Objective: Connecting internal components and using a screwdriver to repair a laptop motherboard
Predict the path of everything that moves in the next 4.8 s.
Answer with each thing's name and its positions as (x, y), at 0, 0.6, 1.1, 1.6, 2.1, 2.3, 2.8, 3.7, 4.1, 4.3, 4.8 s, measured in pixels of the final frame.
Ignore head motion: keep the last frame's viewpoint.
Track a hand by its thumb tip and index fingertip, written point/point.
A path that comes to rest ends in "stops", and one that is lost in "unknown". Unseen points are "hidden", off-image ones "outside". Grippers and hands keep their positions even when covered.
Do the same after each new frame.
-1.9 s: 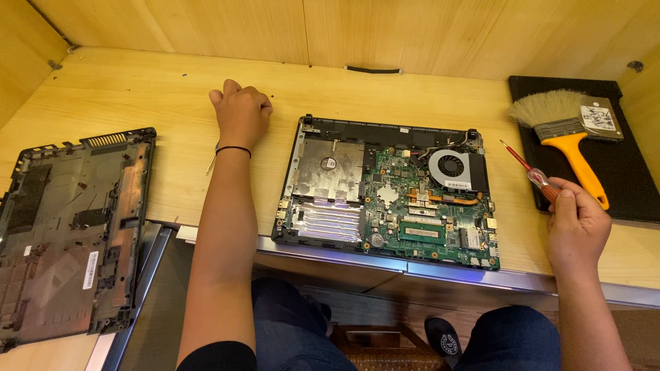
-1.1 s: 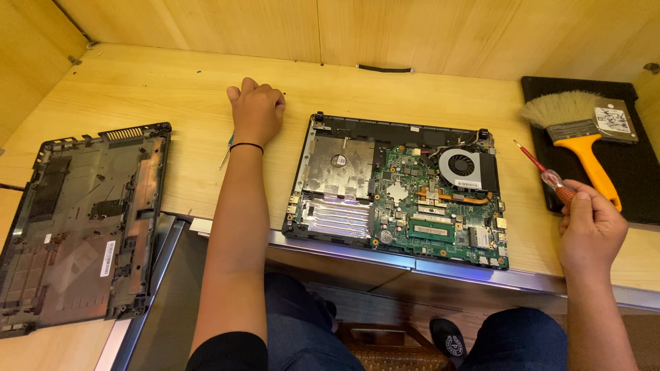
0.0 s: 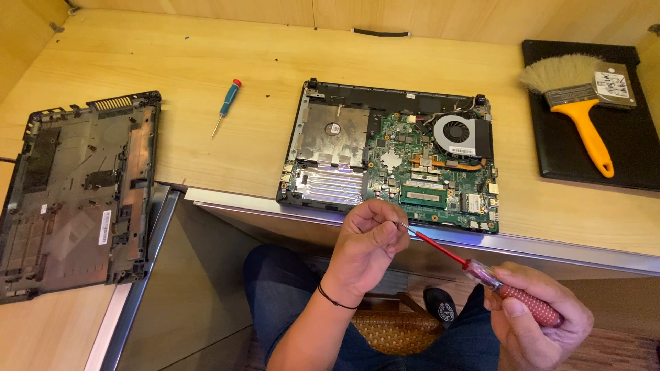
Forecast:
red-handled screwdriver: (481, 273) (488, 275) (501, 277) (523, 269) (521, 265) (517, 261) (551, 204) (494, 135) (495, 137) (494, 138) (481, 137)
tiny screw: (398, 224) (405, 225) (415, 235) (428, 245) (431, 243) (429, 241) (468, 187) (437, 148) stops
left hand: (394, 227)/(392, 223) (404, 228)/(401, 224) (414, 236)/(412, 232) (426, 247)/(424, 243) (430, 250)/(424, 238) (430, 248)/(425, 235) (414, 226)/(421, 223) (419, 169)/(427, 156) stops
right hand: (508, 301)/(510, 274) (518, 305)/(518, 276) (534, 301)/(529, 273) (550, 286)/(606, 273) (554, 282)/(596, 271) (550, 276)/(590, 265) (579, 203)/(632, 203) (499, 128)/(531, 109) (500, 133)/(532, 113) (497, 135)/(529, 116) (481, 132)/(510, 111)

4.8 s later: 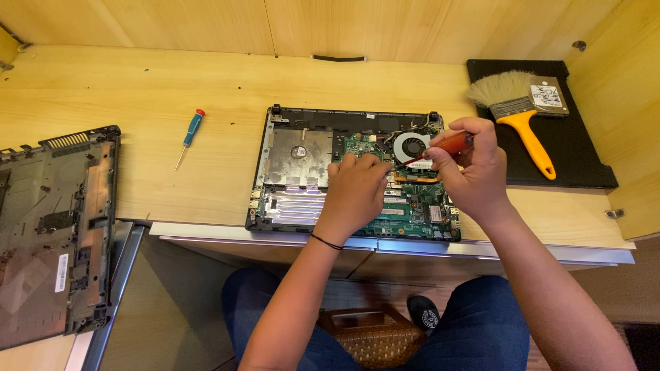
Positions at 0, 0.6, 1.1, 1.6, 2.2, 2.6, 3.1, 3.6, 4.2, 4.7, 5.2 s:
red-handled screwdriver: (433, 153) (406, 124) (405, 127) (406, 126) (409, 135) (412, 135) (419, 139) (498, 126) (456, 155) (466, 140) (464, 148)
tiny screw: (395, 168) hidden hidden hidden hidden hidden hidden hidden (395, 164) (399, 139) (399, 138)
left hand: (383, 182)/(390, 169) (417, 140)/(409, 124) (416, 134)/(410, 131) (415, 133)/(413, 119) (408, 133)/(407, 108) (418, 139)/(408, 101) (392, 128)/(400, 106) (390, 141)/(401, 144) (387, 142)/(395, 140) (396, 137)/(405, 140) (401, 142)/(402, 140)
right hand: (433, 148)/(455, 128) (407, 122)/(425, 115) (406, 110)/(419, 109) (418, 118)/(409, 118) (424, 122)/(409, 126) (396, 116)/(427, 112) (412, 120)/(436, 124) (531, 108)/(525, 125) (475, 140)/(475, 143) (494, 126)/(488, 131) (490, 136)/(483, 141)

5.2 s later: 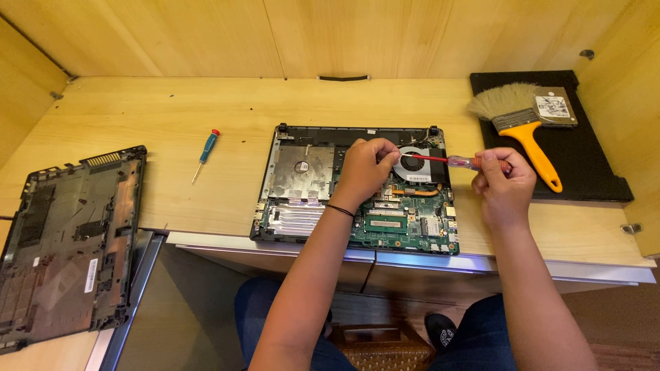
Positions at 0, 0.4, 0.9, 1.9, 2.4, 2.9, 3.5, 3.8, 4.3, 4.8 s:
red-handled screwdriver: (460, 162) (455, 152) (293, 110) (368, 105) (455, 166) (490, 166) (482, 164) (486, 164) (479, 182) (493, 176)
tiny screw: (399, 153) (253, 150) hidden hidden (237, 160) stops
tiny screw: (251, 109) (251, 109) (251, 109) (326, 104) (404, 157) (429, 140) (425, 150) (430, 152) (426, 189) (424, 179)
left hand: (396, 157)/(398, 155) (246, 153)/(250, 151) (228, 164)/(228, 167) (192, 172)/(202, 162) unknown
right hand: (485, 150)/(479, 155) (480, 156)/(477, 150) (299, 108)/(302, 107) (388, 96)/(393, 100) (486, 160)/(478, 162) (538, 162)/(520, 165) (522, 157)/(510, 164) (527, 158)/(514, 165) (514, 171)/(508, 174) (541, 164)/(526, 172)

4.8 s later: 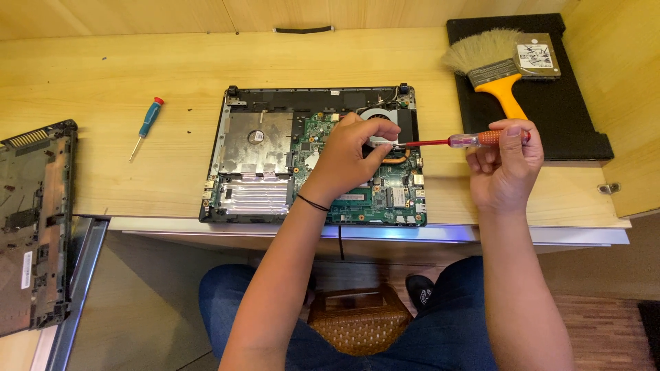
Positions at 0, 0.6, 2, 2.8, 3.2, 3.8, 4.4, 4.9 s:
red-handled screwdriver: (462, 140) (465, 139) (466, 136) (472, 135) (482, 130) (458, 126) (426, 119) (420, 114)
tiny screw: (393, 145) (398, 141) (396, 135) (402, 135) (418, 149) (411, 154) (409, 156) hidden
left hand: (387, 147)/(397, 135) (391, 144)/(395, 139) (394, 136)/(394, 134) (392, 139)/(399, 116) (397, 157)/(405, 148) (391, 156)/(403, 149) (393, 156)/(402, 146) (426, 121)/(430, 115)
right hand: (515, 124)/(499, 134) (519, 126)/(502, 133) (499, 141)/(499, 126) (508, 137)/(507, 125) (497, 121)/(532, 89) (465, 117)/(489, 77) (425, 106)/(425, 83) (431, 99)/(401, 81)

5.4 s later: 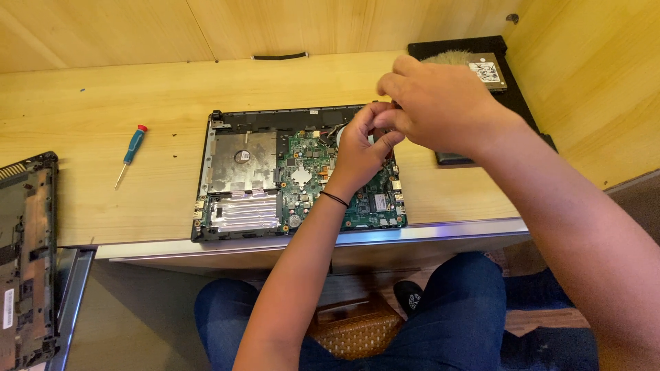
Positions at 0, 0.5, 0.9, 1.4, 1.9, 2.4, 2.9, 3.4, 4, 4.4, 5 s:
red-handled screwdriver: (393, 126) (397, 125) (396, 128) (395, 127) (402, 124) (433, 122) (449, 115) (432, 147) (429, 152) (424, 155) (441, 160)
tiny screw: hidden hidden hidden hidden hidden (394, 158) (401, 145) (290, 148) (293, 183) stops
left hand: (401, 134)/(395, 115) (408, 139)/(406, 117) (396, 130)/(396, 117) (393, 133)/(385, 108) (394, 130)/(397, 128) (380, 138)/(392, 135) (401, 149)/(404, 145) (291, 147)/(284, 140) (293, 185)/(293, 181) (294, 187)/(294, 181) (289, 189)/(297, 183)
right hand: (382, 115)/(386, 92) (414, 108)/(429, 110) (408, 114)/(387, 116) (379, 98)/(418, 114) (386, 118)/(418, 109) (438, 85)/(458, 105) (467, 75)/(474, 104) (451, 154)/(454, 153) (436, 168)/(443, 154) (434, 170)/(436, 155) (420, 179)/(425, 170)

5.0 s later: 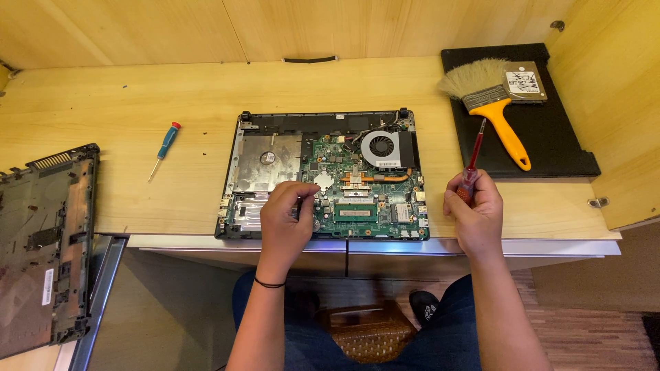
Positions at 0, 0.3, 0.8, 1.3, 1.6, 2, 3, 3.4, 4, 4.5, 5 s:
red-handled screwdriver: (469, 175) (465, 176) (457, 177) (415, 248) (414, 254) (417, 255) (424, 256) (419, 259) (415, 260) (426, 251) (450, 196)
tiny screw: (318, 190) (317, 191) (311, 195) (331, 215) (342, 219) (346, 224) (354, 226) (353, 226) (353, 222) (370, 209) (387, 187)
left hand: (310, 196)/(319, 190) (313, 196)/(318, 191) (312, 195)/(307, 189) (331, 215)/(326, 206) (343, 217)/(338, 209) (348, 222)/(342, 216) (353, 222)/(349, 217) (354, 221)/(348, 217) (354, 217)/(348, 210) (345, 214)/(345, 207) (337, 216)/(349, 214)
right hand: (446, 193)/(451, 184) (443, 197)/(447, 187) (450, 193)/(448, 167) (425, 267)/(426, 246) (428, 274)/(428, 250) (427, 272)/(430, 250) (436, 273)/(437, 251) (429, 276)/(429, 257) (422, 278)/(425, 259) (430, 268)/(435, 248) (474, 200)/(481, 193)

